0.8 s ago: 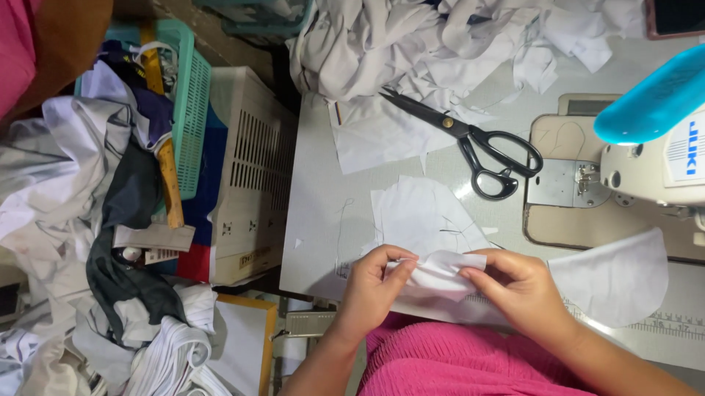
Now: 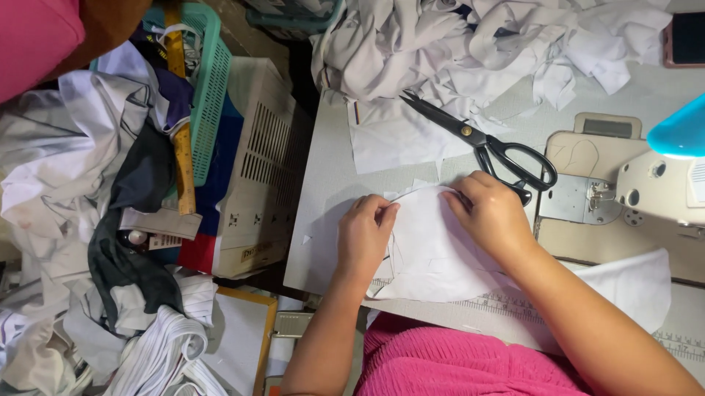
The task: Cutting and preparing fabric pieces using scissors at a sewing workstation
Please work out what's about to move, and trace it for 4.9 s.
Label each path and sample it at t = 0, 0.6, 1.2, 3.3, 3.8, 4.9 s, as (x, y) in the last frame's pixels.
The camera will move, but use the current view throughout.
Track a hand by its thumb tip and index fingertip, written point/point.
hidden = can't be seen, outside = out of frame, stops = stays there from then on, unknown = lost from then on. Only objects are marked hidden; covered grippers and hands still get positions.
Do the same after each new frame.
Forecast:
white fabric piece with angular edges: (432, 244) (428, 243) (433, 230) stops
small white fabric scrap: hidden hidden hidden outside (440, 130) (438, 264)
left hand: (396, 207)/(387, 209) (392, 205)/(383, 209) (394, 187)/(386, 173) outside (420, 109)/(452, 90) (403, 257)/(402, 224)
right hand: (447, 197)/(453, 192) (443, 195)/(454, 190) (459, 225)/(467, 209) (460, 280)/(466, 283) (527, 229)/(510, 201) (477, 245)/(478, 201)

